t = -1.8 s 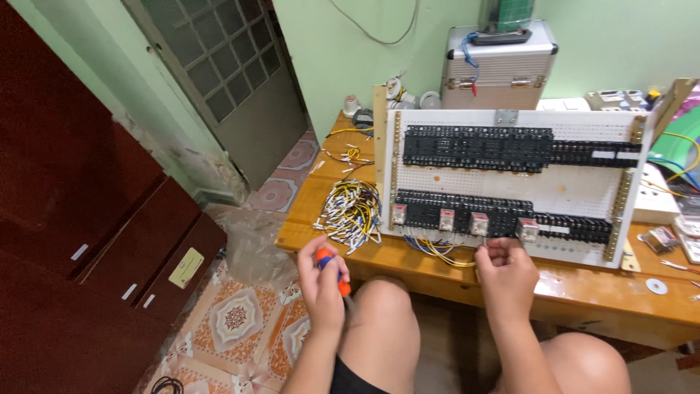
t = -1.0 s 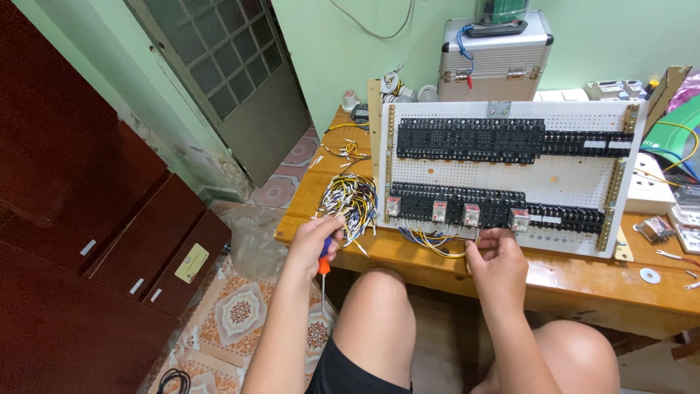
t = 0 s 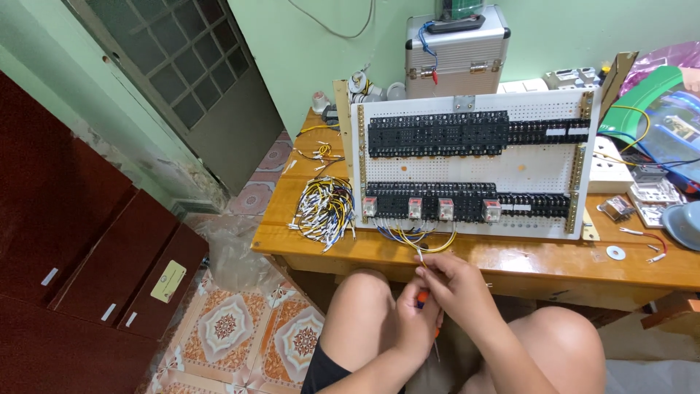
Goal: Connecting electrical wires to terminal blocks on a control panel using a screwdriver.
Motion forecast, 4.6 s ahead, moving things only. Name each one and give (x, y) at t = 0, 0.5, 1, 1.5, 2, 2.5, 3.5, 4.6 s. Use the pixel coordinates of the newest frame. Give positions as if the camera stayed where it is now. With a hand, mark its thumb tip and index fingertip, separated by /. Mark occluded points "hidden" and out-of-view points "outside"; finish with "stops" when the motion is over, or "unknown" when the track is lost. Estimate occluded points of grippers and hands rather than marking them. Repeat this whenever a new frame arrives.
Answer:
orange and blue screwdriver: (431, 318) (433, 320) (376, 259) (373, 243) (386, 243) (406, 240) (411, 307) (419, 278)
yellow wire with white ferrules: (429, 275) (432, 243) (426, 238) (426, 242) (427, 249) (436, 252) (487, 264) (445, 261)
left hand: (436, 286)/(438, 299) (429, 303)/(430, 278) (377, 273)/(361, 263) (378, 259)/(362, 255) (391, 254)/(378, 253) (411, 266)/(420, 243) (408, 275)/(414, 261) (439, 267)/(439, 265)
right hand: (422, 272)/(418, 263) (427, 241)/(424, 235) (416, 234)/(419, 229) (421, 234)/(422, 237) (421, 237)/(420, 240) (422, 238)/(427, 244) (518, 239)/(518, 239) (439, 265)/(437, 260)

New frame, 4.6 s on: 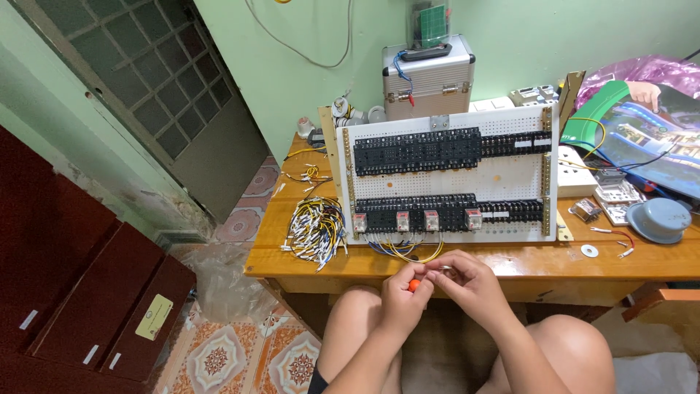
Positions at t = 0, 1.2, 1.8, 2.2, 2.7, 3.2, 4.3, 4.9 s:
orange and blue screwdriver: (412, 289) (399, 296) (389, 286) (391, 285) (392, 284) (391, 283) (397, 272) (395, 275)
yellow wire with white ferrules: (435, 270) (417, 271) (416, 265) (423, 267) (420, 271) stops
left hand: (430, 277)/(430, 275) (408, 258)/(411, 267) (403, 256)/(404, 259) (402, 252)/(403, 256) (400, 253)/(398, 257) (405, 243)/(407, 251) (401, 241)/(396, 247) (402, 243)/(397, 246)
right hand: (430, 274)/(427, 270) (412, 256)/(412, 248) (408, 258)/(405, 249) (408, 262)/(404, 251) (410, 273)/(411, 266) (411, 280)/(413, 273) (411, 281)/(415, 277) (413, 284)/(418, 278)

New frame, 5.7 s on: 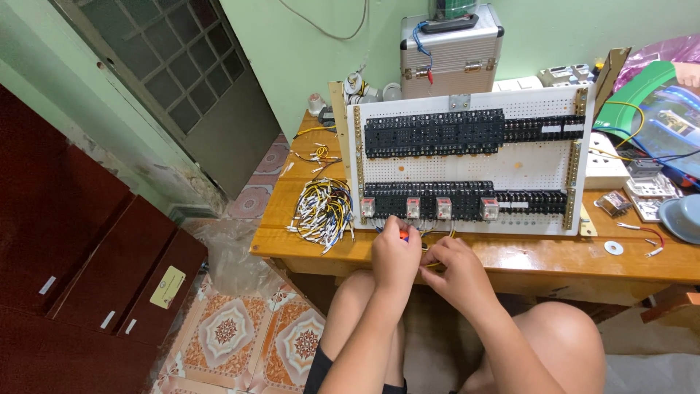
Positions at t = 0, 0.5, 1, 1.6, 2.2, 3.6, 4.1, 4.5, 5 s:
orange and blue screwdriver: (401, 263) (399, 259) (386, 264) (385, 251) (392, 243) (404, 244) (402, 245) stops
yellow wire with white ferrules: (430, 264) (420, 256) (417, 247) stops
left hand: (410, 229)/(407, 233) (409, 224)/(410, 230) (376, 243)/(372, 226) (385, 266)/(375, 263) (395, 258)/(385, 254) (405, 274)/(400, 265) (408, 272)/(406, 267) (404, 270)/(407, 265) (401, 272)/(402, 265)
right hand: (419, 274)/(425, 268) (426, 262)/(427, 260) stops

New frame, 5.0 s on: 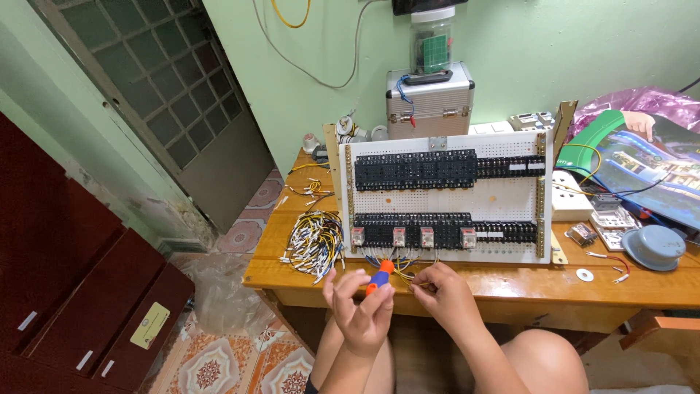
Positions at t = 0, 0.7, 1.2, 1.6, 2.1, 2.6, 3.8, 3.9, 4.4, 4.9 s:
orange and blue screwdriver: (385, 269) (384, 268) (384, 270) (385, 271) (385, 272) (387, 274) (432, 264) (427, 262) stops
yellow wire with white ferrules: (406, 276) (407, 276) (408, 276) (420, 277) (420, 278) (421, 278) (437, 277) (434, 280) (432, 278) (436, 274)
left hand: (389, 296)/(389, 290) (386, 292)/(390, 285) (385, 296)/(389, 289) (386, 296)/(389, 291) (388, 297)/(390, 293) (392, 300)/(391, 295) (435, 275)/(424, 283) (428, 271)/(416, 277) (421, 270)/(406, 274) (427, 271)/(415, 275)
right hand: (414, 288)/(416, 287) (414, 288)/(416, 287) (422, 285)/(418, 283) (442, 266)/(447, 260) (453, 257)/(447, 255) (448, 265)/(446, 266) (448, 270)/(451, 268) (446, 270)/(450, 267) stops

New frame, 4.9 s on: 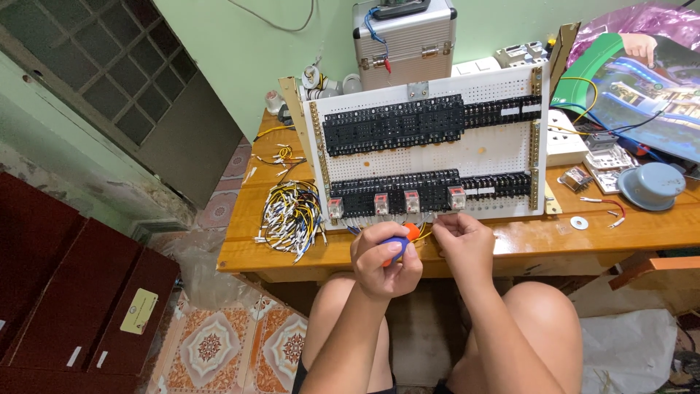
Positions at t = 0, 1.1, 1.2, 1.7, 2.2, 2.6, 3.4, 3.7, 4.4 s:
orange and blue screwdriver: (407, 234) (448, 236) stops
yellow wire with white ferrules: (422, 236) (391, 238) (394, 239) (413, 240) stops
left hand: (412, 243)/(399, 250) (459, 251)/(480, 255) (458, 253)/(478, 258) (463, 266)/(481, 268) (465, 260)/(480, 266) (474, 269)/(479, 271) (454, 261)/(476, 263) (473, 265)/(478, 271) (471, 260)/(483, 267)
right hand: (436, 226)/(435, 222) (455, 228)/(448, 223) (453, 224)/(447, 223) (446, 220)/(449, 222) (441, 219)/(447, 221) (451, 227)/(449, 223) stops

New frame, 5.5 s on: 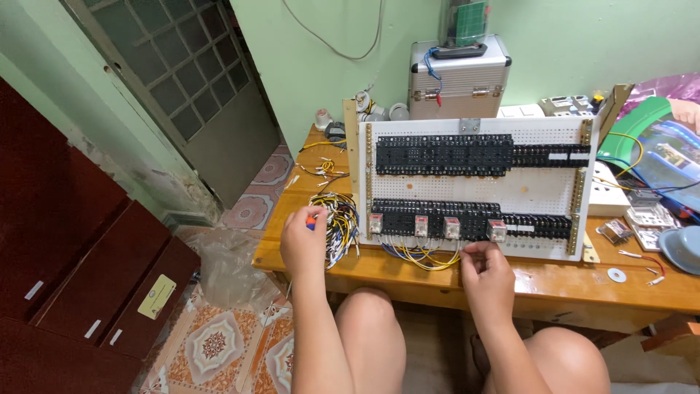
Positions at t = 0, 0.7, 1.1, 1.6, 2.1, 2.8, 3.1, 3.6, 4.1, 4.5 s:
orange and blue screwdriver: (310, 227) (311, 260) (315, 254) (324, 232) (339, 247) (294, 231) (303, 255) (292, 244) (281, 231) (278, 232)
left hand: (325, 213)/(322, 212) (338, 231)/(332, 245) (335, 221)/(336, 232) (338, 214)/(340, 227) (335, 200)/(342, 206) (303, 214)/(307, 219) (322, 220)/(323, 223) (303, 235)/(299, 242) (290, 217)/(289, 209) (286, 208)/(284, 202)

